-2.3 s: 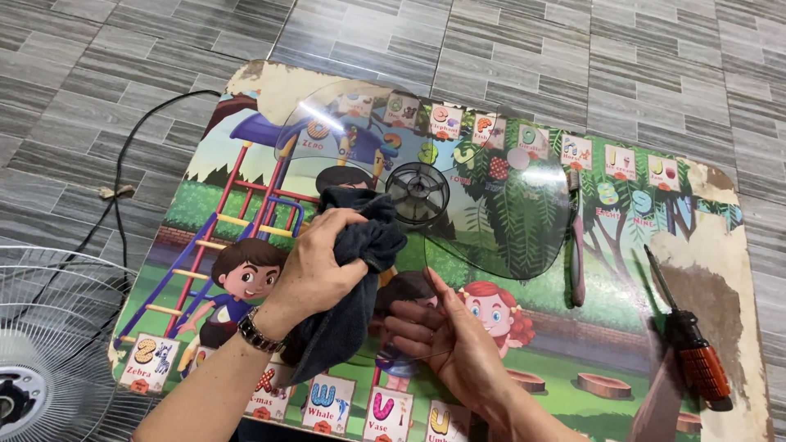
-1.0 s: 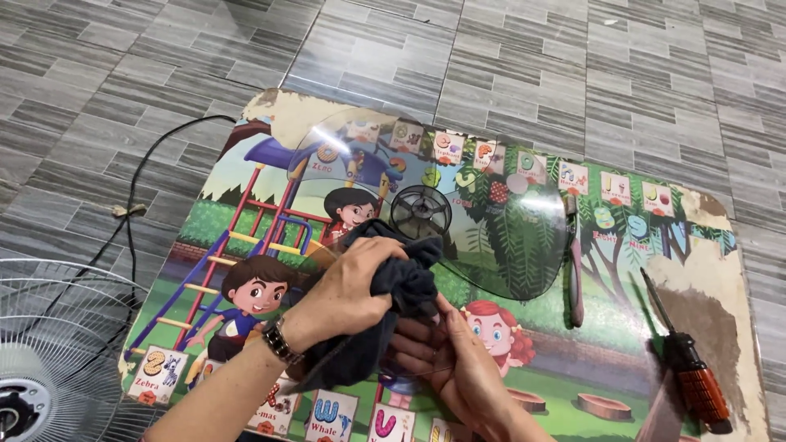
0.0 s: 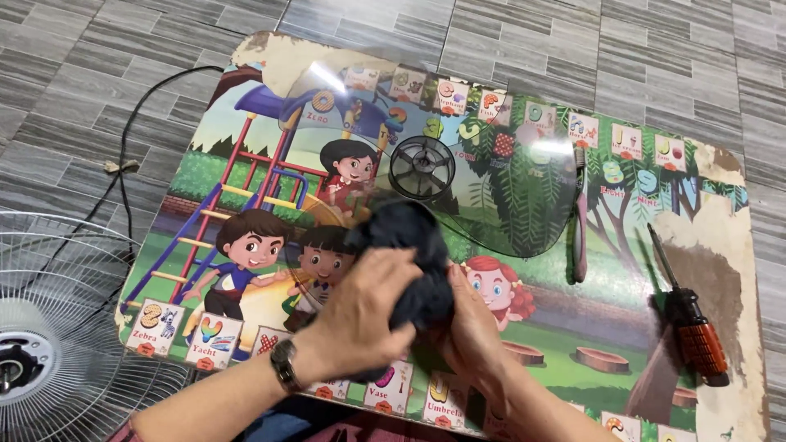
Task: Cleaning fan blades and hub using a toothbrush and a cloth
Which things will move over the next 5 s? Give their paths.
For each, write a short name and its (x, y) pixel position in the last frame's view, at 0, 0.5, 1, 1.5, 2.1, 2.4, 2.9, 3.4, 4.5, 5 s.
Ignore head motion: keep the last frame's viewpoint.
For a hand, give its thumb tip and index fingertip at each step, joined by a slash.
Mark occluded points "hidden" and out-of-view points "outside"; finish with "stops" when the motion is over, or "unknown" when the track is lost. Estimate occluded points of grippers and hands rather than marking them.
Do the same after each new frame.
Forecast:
dark cloth: (405, 264) (366, 249) (385, 277) (313, 254) (414, 282) (314, 254) (306, 255) (263, 247) (453, 304) (210, 165)
transparent fan blade with black hub: (422, 168) (423, 170) (423, 170) (420, 169) (425, 160) (439, 158) (431, 158) (518, 137) (661, 209) (624, 214)
left hand: (404, 311)/(414, 269) (378, 239)/(378, 215) (391, 270)/(397, 236) (319, 239)/(318, 212) (407, 315)/(427, 278) (322, 233)/(325, 200) (313, 236)/(316, 202) (251, 230)/(248, 194) (454, 370)/(492, 333) (194, 137)/(208, 109)
right hand: (454, 268)/(423, 256) (458, 263)/(428, 246) (472, 258)/(421, 251) (454, 260)/(431, 242) (465, 261)/(436, 256) (475, 252)/(443, 234) (454, 208)/(430, 201) (472, 220)/(448, 181) (649, 203)/(701, 140) unknown

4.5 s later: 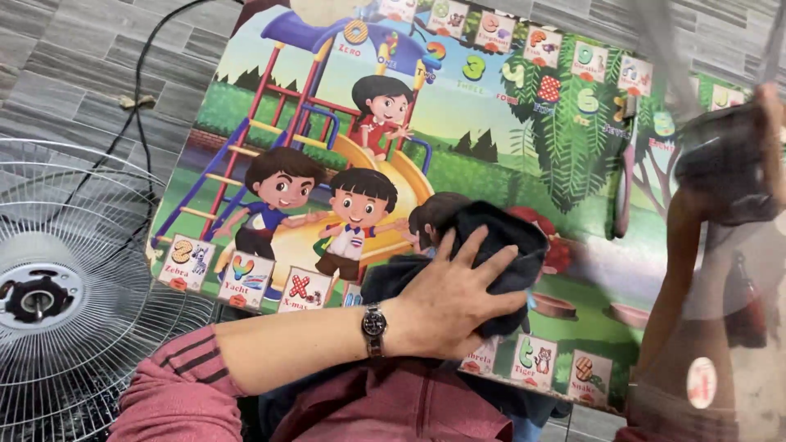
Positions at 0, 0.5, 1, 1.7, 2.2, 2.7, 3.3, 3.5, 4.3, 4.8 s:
dark cloth: (481, 264) (231, 114) (496, 208) (310, 59) (536, 129) (528, 275) (312, 238) (255, 199) (389, 155) (601, 181)
transparent fan blade with black hub: (727, 166) (709, 174) (681, 186) (696, 204) (737, 189) (652, 165) (631, 172) (508, 204) (419, 207) (419, 207)
pink toothbrush: (625, 169) (625, 169) (625, 169) (625, 169) (625, 169) (625, 169) (625, 169) (625, 169) (625, 169) (745, 198)
left hand: (479, 328)/(522, 293) (215, 83)/(228, 52) (493, 236)/(529, 212) (344, 41)/(353, 11) (562, 162)/(594, 143) (514, 328)/(560, 323) (295, 272)/(333, 231) (238, 186)/(242, 138) (390, 130)/(409, 81) (640, 135)/(659, 99)

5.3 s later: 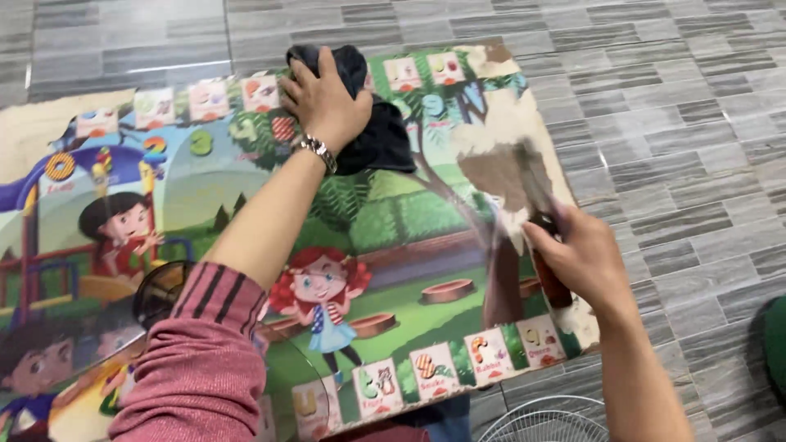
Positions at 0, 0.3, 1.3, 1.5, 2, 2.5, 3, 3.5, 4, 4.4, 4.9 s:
dark cloth: (356, 110) (413, 98) (455, 235) (508, 249) (442, 232) (300, 195) (10, 293) outside outside outside outside
transparent fan blade with black hub: (169, 298) (169, 298) (169, 298) (169, 298) (169, 298) (169, 298) (169, 298) (169, 298) (169, 298) (169, 298) (204, 303)
pink toothbrush: (547, 203) (609, 202) (695, 206) (682, 203) (668, 201) (478, 152) (435, 126) (448, 147) (437, 162) (433, 180) (433, 180)
screwdriver with orange and black handle: (545, 246) (580, 229) (660, 229) (643, 227) (624, 226) (475, 187) (461, 180) (471, 137) (468, 145) (460, 164) (460, 164)
left hand: (361, 89)/(325, 47) (436, 83)/(430, 46) (462, 230)/(486, 209) (514, 255)/(536, 235) outside (245, 180)/(266, 148) outside outside outside outside outside
right hand: (532, 231)/(538, 229) (589, 220)/(579, 217) (691, 210)/(658, 200) (674, 205)/(643, 198) (647, 202)/(627, 199) (464, 160)/(490, 165) (440, 125)/(464, 113) (438, 152)/(472, 105) (432, 161)/(459, 103) (354, 161)/(349, 134) (285, 179)/(275, 169)

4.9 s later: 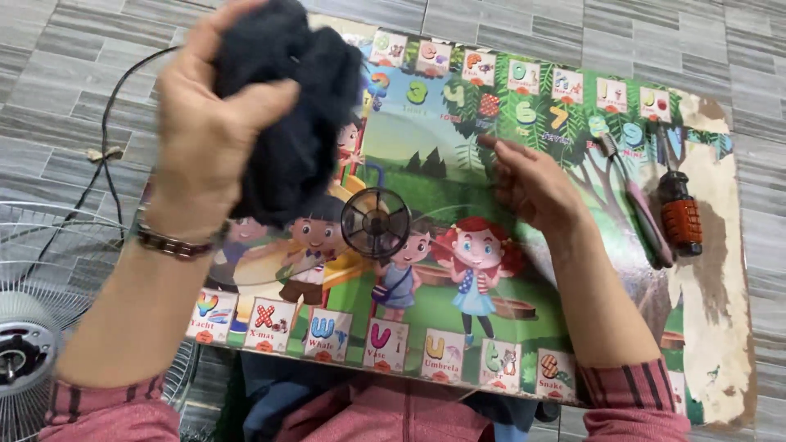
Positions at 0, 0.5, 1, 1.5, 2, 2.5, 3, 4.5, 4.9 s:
dark cloth: (289, 110) (402, 169) (418, 141) (407, 133) (439, 168) (426, 146) (486, 145) (415, 181) (336, 110)
transparent fan blade with black hub: (375, 222) (364, 251) (361, 252) (358, 255) (351, 249) (362, 242) (378, 207) (408, 245) (400, 139)
left hand: (288, 96)/(268, 10) (444, 198)/(456, 149) (460, 181)/(476, 141) (469, 160)/(476, 119) (505, 204)/(519, 165) (494, 177)/(504, 140) (528, 154)/(540, 118) (441, 129)/(441, 101) (307, 47)/(302, 41)
right hand: (501, 148)/(484, 137) (500, 192)/(482, 168) (510, 194)/(495, 167) (510, 195)/(488, 177) (554, 185)/(497, 182) (599, 189)/(492, 178) (568, 179)/(530, 176) (614, 160)/(554, 151) (669, 189)/(546, 141)

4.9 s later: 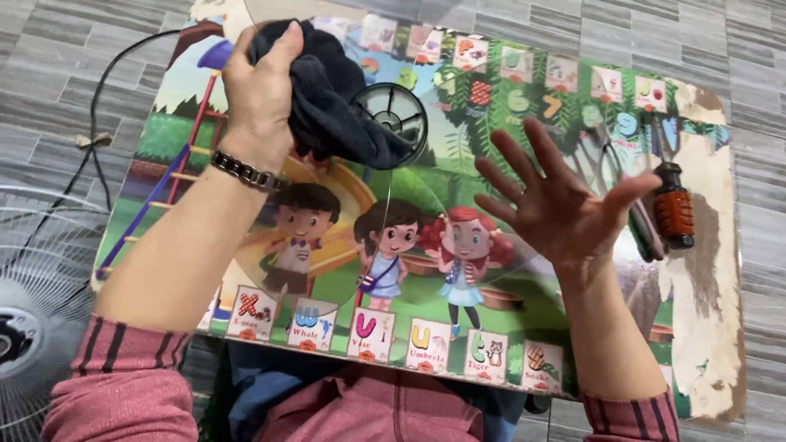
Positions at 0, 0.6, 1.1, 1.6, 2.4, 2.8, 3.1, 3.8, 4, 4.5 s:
dark cloth: (325, 98) (242, 110) (447, 111) (484, 125) (440, 121) (440, 126) (459, 111) (489, 169) (482, 212) (448, 240)
transparent fan blade with black hub: (388, 125) (358, 162) (361, 149) (349, 163) (357, 158) (364, 144) (366, 141) (351, 167) (352, 167) (351, 157)
left hand: (295, 33)/(290, 27) (256, 73)/(223, 36) (470, 133)/(500, 104) (527, 147)/(556, 97) (467, 150)/(466, 93) (471, 152)/(468, 103) (484, 112)/(486, 59) (531, 225)/(562, 172) (525, 270)/(554, 216) (479, 290)/(495, 240)
right hand: (655, 173)/(532, 126) (501, 229)/(507, 134) (499, 242)/(516, 132) (494, 248)/(493, 171) (495, 244)/(509, 129) (499, 236)/(518, 126) (498, 238)/(519, 129) (522, 226)/(496, 192) (580, 189)/(498, 150) (547, 169)/(495, 140)

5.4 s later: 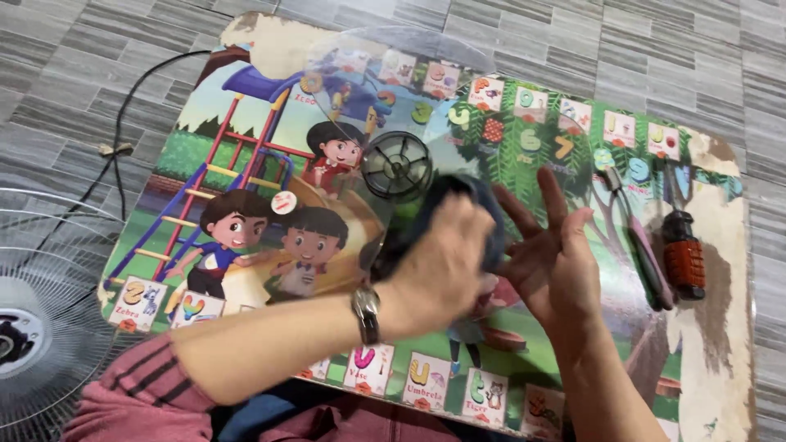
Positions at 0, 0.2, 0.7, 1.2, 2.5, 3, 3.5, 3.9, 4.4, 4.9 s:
dark cloth: (442, 227) (447, 200) (450, 178) (426, 280) (388, 251) (367, 244) (341, 215) (325, 296) (293, 292) (323, 330)
transparent fan blade with black hub: (397, 166) (405, 158) (395, 144) (402, 160) (443, 177) (443, 172) (442, 177) (434, 182) (435, 185) (438, 191)
left hand: (475, 248)/(485, 215) (478, 207)/(486, 175) (474, 146)/(467, 105) (431, 287)/(439, 244) (438, 288)/(460, 237) (412, 274)/(436, 237) (380, 233)/(399, 197) (376, 326)/(406, 289) (344, 310)/(371, 277) (392, 357)/(411, 320)
right hand: (589, 207)/(546, 169) (581, 207)/(550, 168) (532, 218)/(547, 167) (552, 210)/(552, 170) (498, 255)/(432, 236) (483, 251)/(444, 224) (440, 273)/(453, 231) (440, 275)/(445, 234) (442, 274)/(450, 235) (448, 278)/(448, 240)

